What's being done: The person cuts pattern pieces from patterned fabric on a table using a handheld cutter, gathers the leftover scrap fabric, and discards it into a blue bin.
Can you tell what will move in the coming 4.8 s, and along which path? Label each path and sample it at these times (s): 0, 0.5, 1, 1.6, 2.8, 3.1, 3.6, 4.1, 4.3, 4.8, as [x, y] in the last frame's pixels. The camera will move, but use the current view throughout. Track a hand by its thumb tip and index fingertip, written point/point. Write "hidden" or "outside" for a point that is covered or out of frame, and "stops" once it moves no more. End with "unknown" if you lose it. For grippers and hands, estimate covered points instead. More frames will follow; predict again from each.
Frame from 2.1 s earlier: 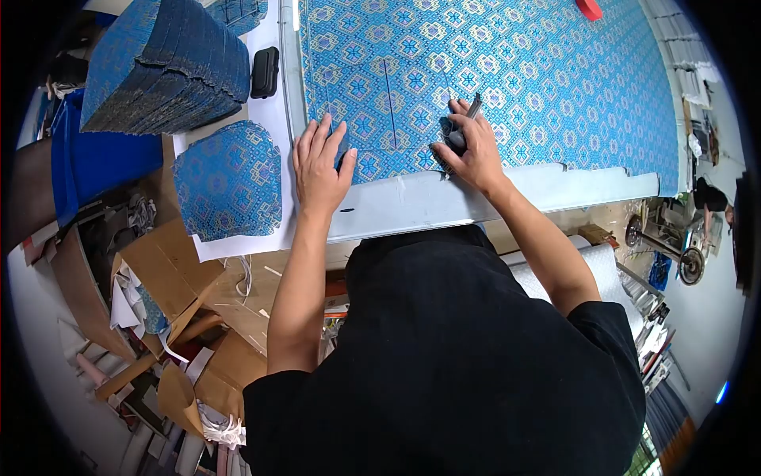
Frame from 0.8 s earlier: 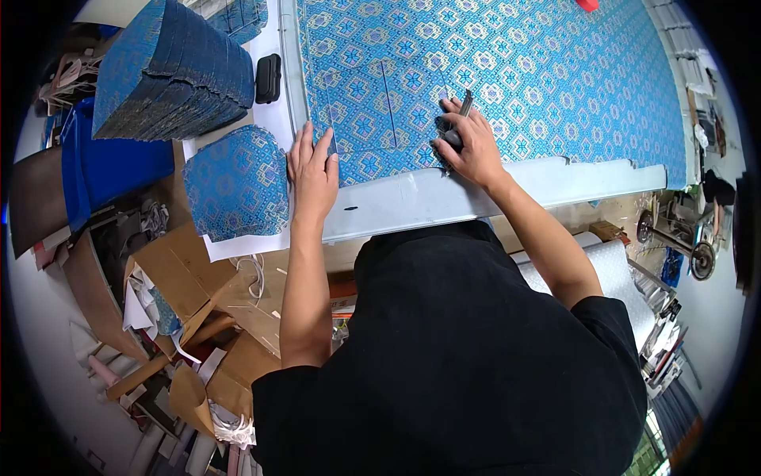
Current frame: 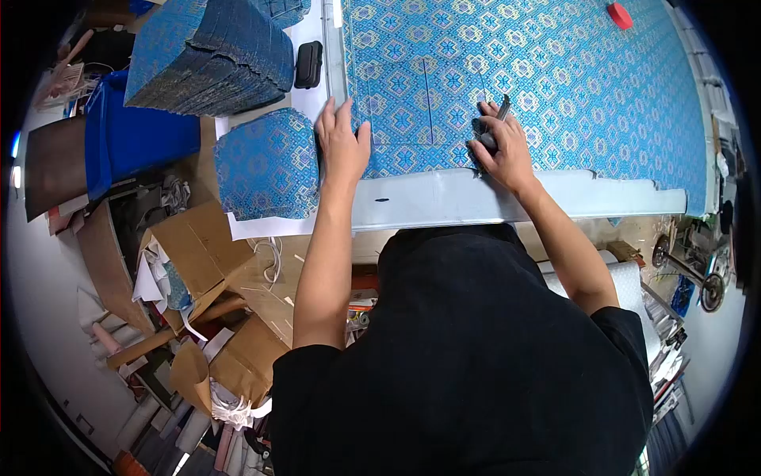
grey handheld cutter: [495, 126] [496, 123] [554, 160] [537, 159] [493, 144] [488, 143] [489, 140] [496, 150] [498, 138] [498, 136]
left hand: [367, 124]/[350, 102] [363, 89]/[337, 70] [372, 114]/[362, 95] [475, 141]/[475, 125] [461, 128]/[456, 77] [461, 129]/[457, 78] unknown
right hand: [477, 142]/[483, 122] [476, 142]/[483, 120] [537, 144]/[534, 145] [532, 156]/[534, 155] [491, 149]/[496, 141] [487, 147]/[492, 137] [484, 144]/[491, 134] [489, 149]/[496, 143] [494, 145]/[498, 135] [496, 139]/[497, 129]

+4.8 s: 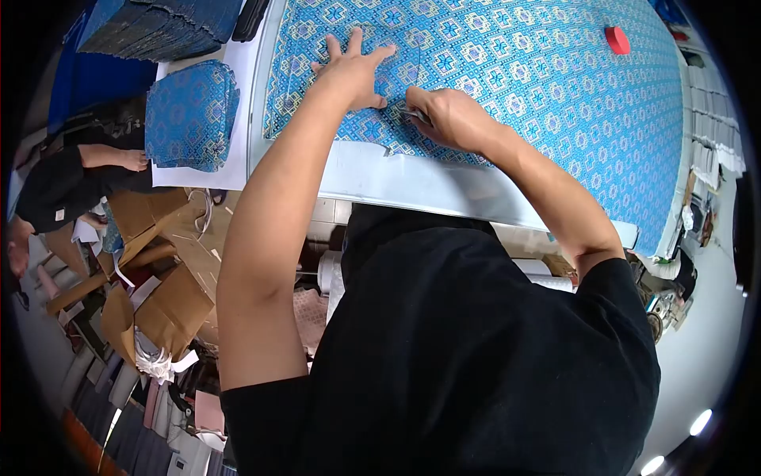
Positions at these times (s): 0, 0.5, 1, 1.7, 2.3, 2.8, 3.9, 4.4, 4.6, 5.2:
grey handheld cutter: [417, 115] [412, 113] [425, 117] [418, 131] [418, 126] [420, 124] [436, 66] [432, 35] [435, 38] [431, 26]
left hand: [377, 100]/[392, 48] [375, 103]/[392, 49] [377, 102]/[394, 49] [390, 86]/[394, 41] [396, 92]/[403, 37] [396, 91]/[405, 40] [397, 92]/[406, 38] [396, 91]/[402, 38] [395, 90]/[400, 36] [388, 95]/[404, 49]
right hand: [414, 118]/[418, 108] [409, 118]/[413, 105] [418, 123]/[427, 115] [409, 123]/[423, 128] [409, 121]/[423, 125] [409, 117]/[425, 123] [424, 68]/[440, 63] [421, 38]/[433, 29] [424, 41]/[435, 32] [427, 30]/[425, 22]

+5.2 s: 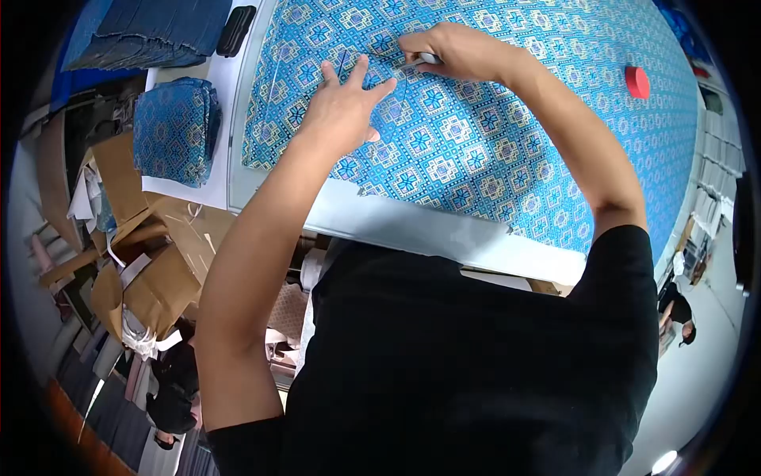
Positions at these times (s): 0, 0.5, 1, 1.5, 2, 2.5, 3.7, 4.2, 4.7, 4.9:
grey handheld cutter: [421, 59] [419, 56] [430, 57] [420, 79] [406, 76] [409, 68] [400, 43] [280, 31] [314, 14] [398, 37]
left hand: [366, 133]/[389, 82] [367, 130]/[392, 83] [369, 130]/[396, 80] [372, 132]/[392, 79] [367, 122]/[386, 76] [374, 129]/[381, 78] [368, 130]/[360, 69] [368, 132]/[358, 70] [365, 134]/[358, 71] [348, 136]/[360, 72]
right hand: [416, 64]/[413, 56] [414, 64]/[411, 55] [420, 71]/[417, 62] [404, 76]/[422, 75] [389, 72]/[410, 74] [395, 64]/[415, 65] [393, 54]/[389, 40] [278, 43]/[269, 34] [304, 27]/[307, 11] [380, 50]/[384, 35]

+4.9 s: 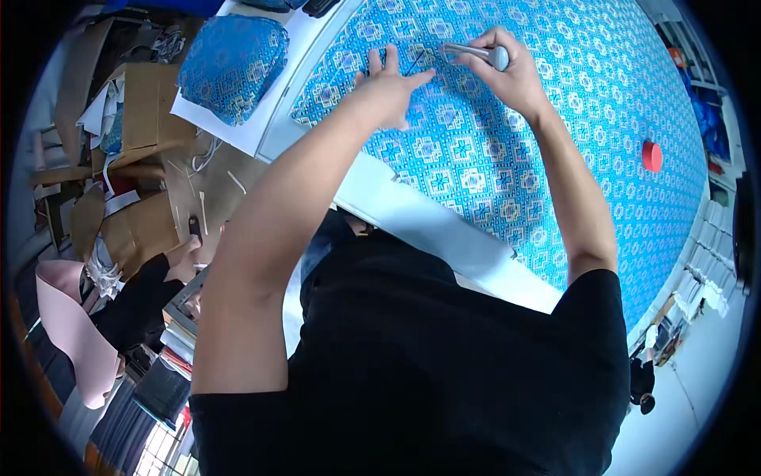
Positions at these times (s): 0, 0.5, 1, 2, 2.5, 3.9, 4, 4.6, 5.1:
grey handheld cutter: [483, 54] [438, 155] [433, 154] [394, 140] [366, 121] [328, 108] [322, 107] [316, 99] [330, 80]
left hand: [401, 124]/[431, 74] [400, 123]/[419, 59] [398, 119]/[414, 57] [385, 106]/[404, 56] [356, 82]/[397, 54] [344, 82]/[396, 58] [346, 83]/[400, 62] [357, 79]/[401, 66] [374, 75]/[410, 66]
right hand: [465, 58]/[472, 48] [431, 164]/[428, 153] [427, 160]/[423, 152] [394, 145]/[392, 131] [365, 125]/[362, 110] [317, 110]/[330, 102] [315, 105]/[328, 101] [311, 97]/[324, 96] [324, 80]/[339, 76]

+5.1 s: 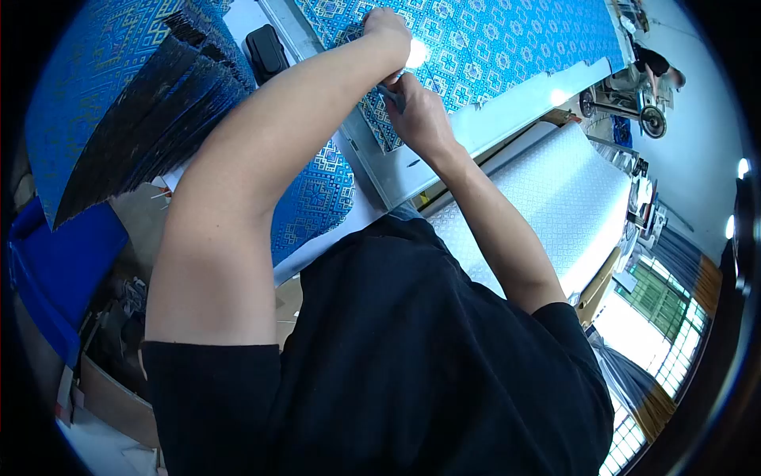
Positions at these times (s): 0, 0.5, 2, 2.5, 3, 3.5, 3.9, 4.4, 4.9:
grey handheld cutter: [392, 96] [375, 64] [479, 59] [534, 41] [535, 43] [534, 55] [537, 61] [589, 81] [620, 93]
clear acrylic template: [407, 38] [407, 38] [407, 56] [475, 36] [481, 25] [486, 40] [501, 41] [516, 34] [516, 34]
cut blue patterned fabric piece: hidden hidden [391, 61] [366, 50] [292, 11] [281, 186] stops
left hand: [381, 67]/[392, 35] [367, 54]/[377, 34] [382, 58]/[372, 35] [402, 77]/[393, 75] [388, 51]/[386, 62] [478, 79]/[459, 56] [496, 88]/[488, 68] [588, 100]/[575, 92] [621, 88]/[615, 92]
right hand: [387, 101]/[395, 86] [367, 65]/[375, 52] [472, 64]/[483, 47] [529, 43]/[535, 30] [530, 47]/[536, 33] [531, 59]/[537, 46] [533, 71]/[536, 52] [592, 95]/[587, 75] [617, 106]/[622, 87]

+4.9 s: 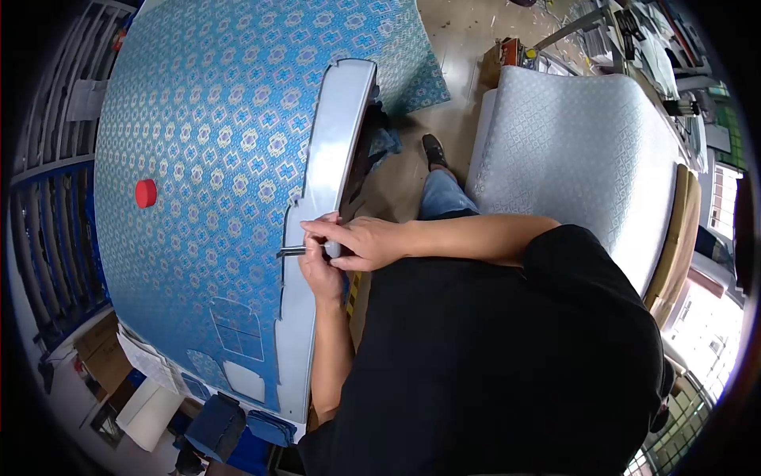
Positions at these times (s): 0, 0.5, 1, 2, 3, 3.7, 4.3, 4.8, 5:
grey handheld cutter: [309, 250] [289, 126] [286, 134] [288, 126] [277, 141] [285, 131] [295, 134] [299, 123] [297, 125]
large blue patterned fabric sheet: [214, 173] [305, 40] [282, 62] [264, 80] [228, 140] [223, 118] stops
left hand: [299, 241]/[328, 219] [277, 114]/[296, 120] [270, 122]/[285, 133] [275, 115]/[295, 125] [279, 127]/[264, 143] [276, 119]/[296, 125] [284, 121]/[304, 124] [283, 116]/[300, 119] [281, 116]/[298, 121]
right hand: [337, 263]/[304, 226] [444, 53]/[448, 57] [342, 39]/[326, 47] [390, 65]/[390, 76] [300, 137]/[300, 148] [475, 84]/[475, 90] outside outside outside

